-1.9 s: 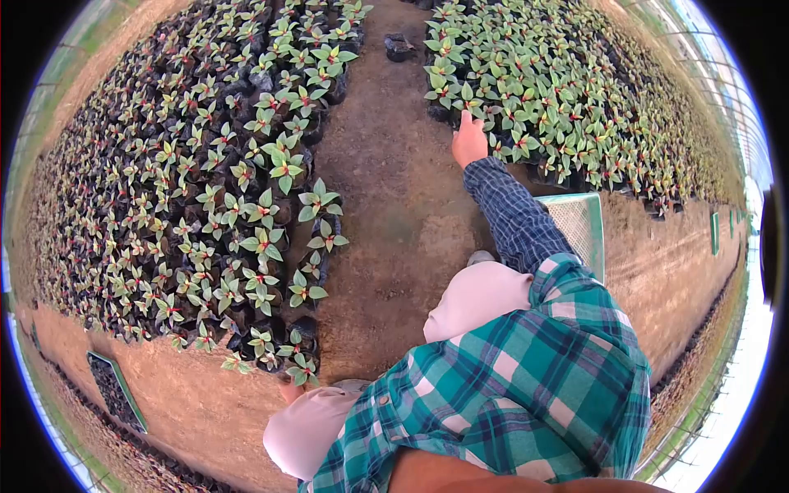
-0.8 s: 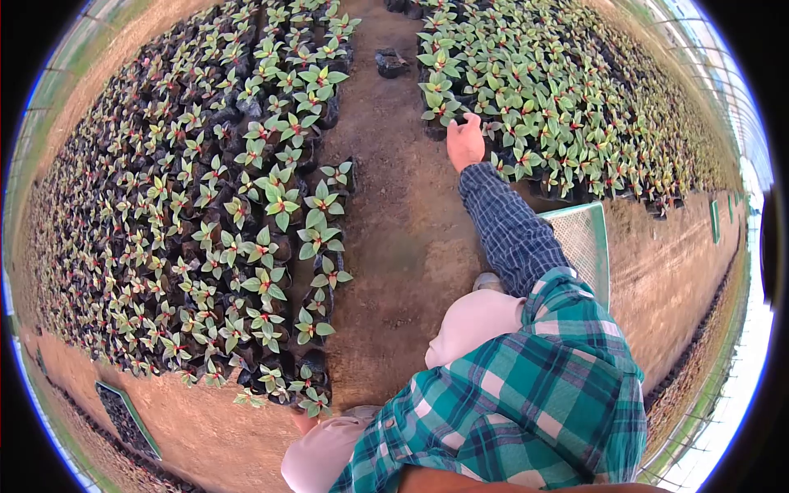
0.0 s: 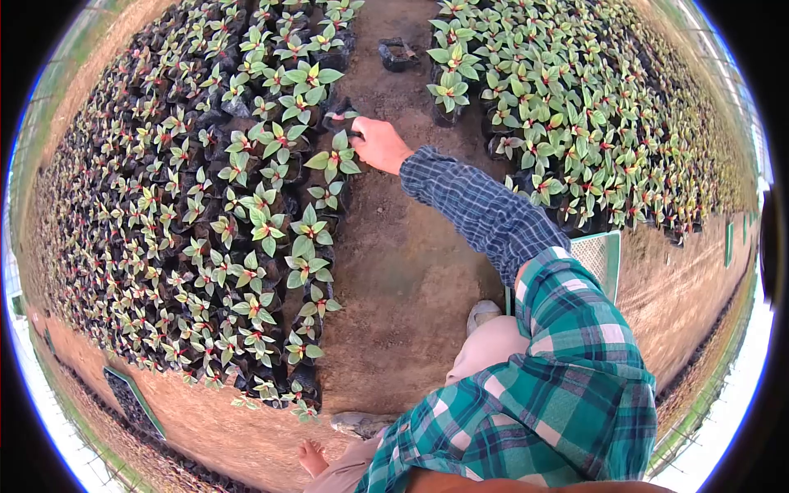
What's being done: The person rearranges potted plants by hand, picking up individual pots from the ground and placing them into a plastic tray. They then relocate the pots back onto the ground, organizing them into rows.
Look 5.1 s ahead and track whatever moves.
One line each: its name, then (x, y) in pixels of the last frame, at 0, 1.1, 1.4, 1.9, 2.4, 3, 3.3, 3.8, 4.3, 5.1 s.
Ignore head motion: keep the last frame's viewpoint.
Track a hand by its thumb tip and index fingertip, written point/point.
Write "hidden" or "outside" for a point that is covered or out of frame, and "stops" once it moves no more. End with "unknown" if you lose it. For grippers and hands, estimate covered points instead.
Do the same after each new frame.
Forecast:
green mesh plastic tray: (587, 265) (587, 265) (587, 265) (587, 265) (587, 265) (587, 265) (587, 265) (587, 265) (580, 292) (628, 315)
black soil pot without a plant: (396, 54) (396, 54) (396, 54) (396, 55) (435, 153) (598, 276) (559, 331) (523, 371) hidden hidden
broad-leaved seedlings in black pots: (451, 80) (421, 80) (351, 68) (358, 65) stops
left hand: (304, 439)/(308, 441) (403, 216)/(379, 200) (405, 219)/(377, 197) (404, 219)/(379, 200) (401, 218)/(382, 203) (391, 222)/(376, 202) (391, 249)/(381, 239) (383, 274)/(375, 263) (386, 272)/(376, 264) (394, 271)/(379, 264)
right hand: (351, 140)/(357, 134) (431, 89)/(431, 79) (370, 77)/(372, 71) (399, 67)/(407, 65) (443, 180)/(450, 175) (588, 288)/(588, 294) (550, 343)/(554, 345) (516, 379)/(521, 378) (512, 306)/(515, 297) (559, 267)/(560, 258)

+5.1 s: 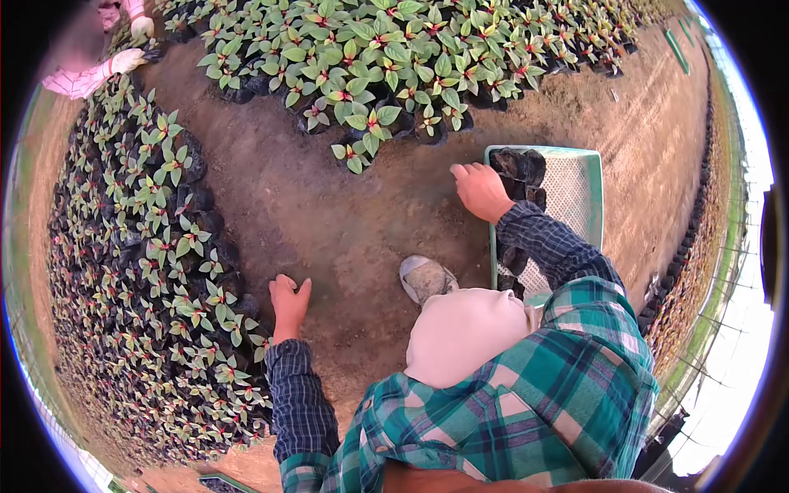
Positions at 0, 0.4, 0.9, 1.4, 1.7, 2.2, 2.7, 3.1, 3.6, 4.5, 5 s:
black soil pot without a plant: (401, 123) (400, 123) (585, 184) (550, 180) (551, 241) hidden hidden hidden hidden hidden hidden
pair of red-centered potted seedlings: (364, 139) (364, 139) (364, 139) (364, 139) (364, 139) (364, 139) (357, 137) (206, 147) (198, 134) stops
small seedlings in black pots: hidden hidden hidden hidden hidden hidden hidden hidden (239, 75) (216, 82) (223, 133)
right hand: (463, 183)/(458, 173) (401, 139)/(405, 134) (575, 191)/(579, 193) (542, 195)/(546, 199) (539, 253)/(546, 254) (467, 180)/(467, 172) (361, 152)/(364, 143) (221, 144)/(223, 132) (239, 98)/(235, 84) (222, 106)/(215, 100) (246, 132)/(241, 123)

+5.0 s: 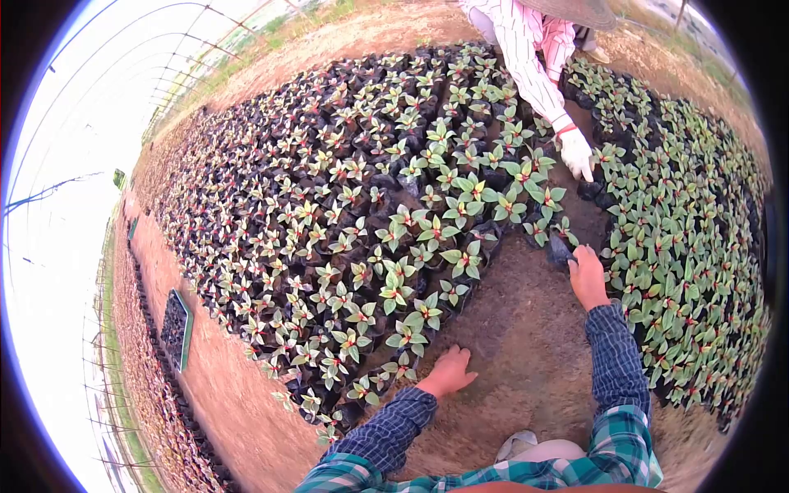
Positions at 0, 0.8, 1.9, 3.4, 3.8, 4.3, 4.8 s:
small seedlings in black pots: (561, 244) (509, 290) (513, 271) stops
green and reddish potted seedlings: hidden hidden (583, 312) (472, 322) stops
leafy seedlings in black pots: hidden hidden hidden (619, 267) (619, 264) (545, 333) (388, 408)
left hand: (474, 374)/(464, 361) (472, 375)/(464, 357) (460, 389)/(453, 382) (469, 427)/(463, 418) (464, 421)/(458, 411) (462, 424)/(458, 414) (468, 447)/(473, 435)
right hand: (572, 263)/(577, 256) (532, 298)/(530, 294) (576, 333)/(582, 331) (452, 395)/(450, 390) (610, 282)/(620, 266) (541, 351)/(547, 346) (412, 426)/(408, 423)

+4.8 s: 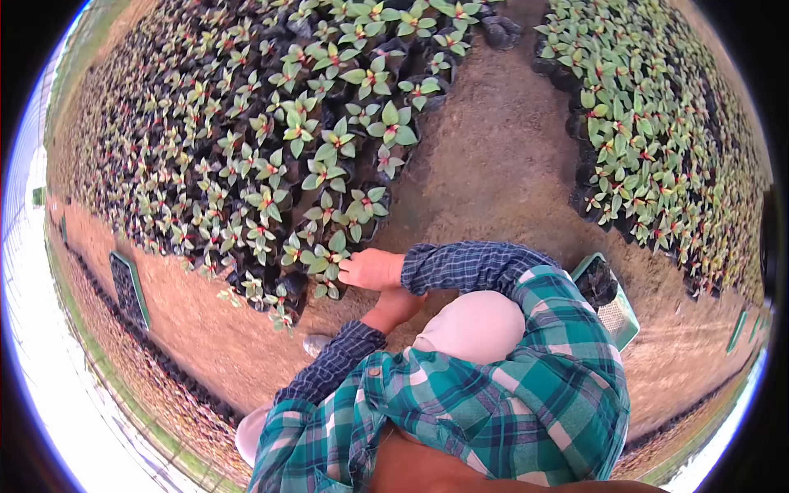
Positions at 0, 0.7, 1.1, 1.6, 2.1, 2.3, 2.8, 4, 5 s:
green mesh plastic tray: (607, 302) (607, 302) (607, 302) (607, 302) (607, 302) (607, 302) (607, 302) (607, 302) (619, 352)
black soil pot without a plant: (501, 32) (499, 28) (509, 44) (503, 45) (512, 47) (527, 121) (614, 300) (543, 346) hidden
left hand: (426, 291)/(427, 277) (431, 249)/(420, 216) (427, 247)/(421, 222) (427, 235)/(420, 219) (428, 247)/(421, 220) (417, 270)/(405, 260) (345, 318)/(338, 330) (346, 317)/(338, 331) (345, 317)/(339, 322)
right hand: (357, 278)/(352, 275) (495, 40)/(505, 23) (505, 51)/(512, 49) (502, 49)/(507, 47) (505, 54)/(511, 56) (531, 130)/(535, 130) (611, 310)/(615, 309) (531, 353)/(537, 350) (575, 333)/(581, 334)

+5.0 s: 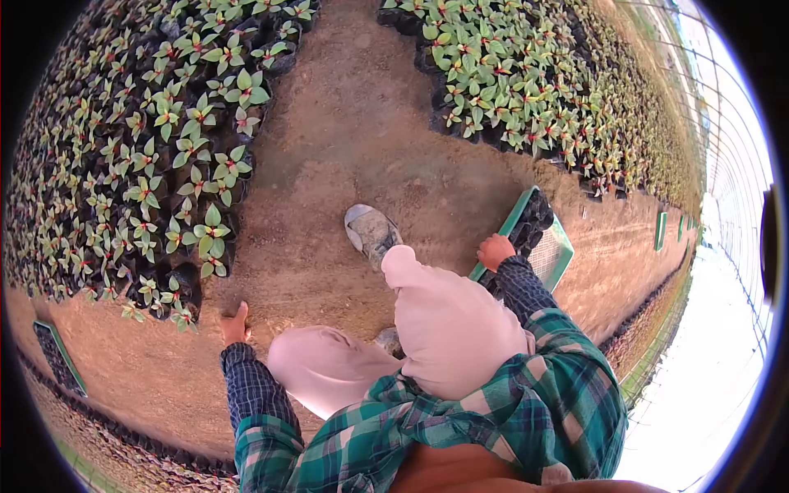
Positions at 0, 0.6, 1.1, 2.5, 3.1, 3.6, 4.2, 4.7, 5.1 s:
green mesh plastic tray: (530, 246) (452, 280) (452, 280) (452, 280) (452, 280) hidden hidden hidden hidden
tiny seedlings in black pots: (449, 120) (450, 120) (354, 190) (210, 308) stops
broad-leaved seedling in black pot: hidden hidden hidden (446, 99) (444, 98) (257, 272) (247, 306) stops
left hand: (243, 301)/(240, 309) (239, 304)/(234, 315) (238, 349)/(239, 366) (243, 350)/(242, 367) (244, 350)/(244, 366) (243, 350)/(240, 367) (242, 351)/(239, 367) (242, 350)/(241, 367) (245, 360)/(243, 372)
right hand: (479, 252)/(486, 252) (453, 140)/(453, 126) (363, 211)/(361, 204) (441, 124)/(445, 106) (442, 111)/(450, 108) (279, 284)/(274, 281) (288, 333)/(272, 331) (334, 252)/(329, 243) (438, 90)/(442, 66)

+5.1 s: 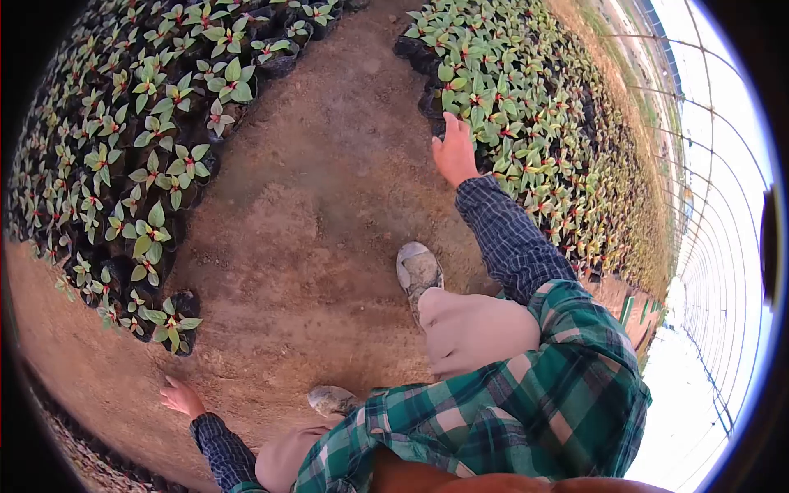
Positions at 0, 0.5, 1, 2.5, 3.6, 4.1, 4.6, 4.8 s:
pair of leafy potted seedlings: (446, 108) (409, 102) (182, 252) (186, 262) stops
red-stemmed seedlings in black pots: hidden hidden hidden hidden (422, 78) (283, 105) stops
green seedling in black pot: hidden hidden hidden hidden hidden (468, 59) (458, 59) (451, 54)
left hand: (168, 378)/(164, 389) (247, 397)/(246, 397) (296, 283)/(259, 274) stops
right hand: (437, 138)/(449, 113) (400, 124)/(409, 124) (215, 261)/(211, 256) (250, 201)/(243, 196) (410, 97)/(420, 95) (339, 103)/(333, 94) (443, 81)/(453, 71) (437, 73)/(445, 71)

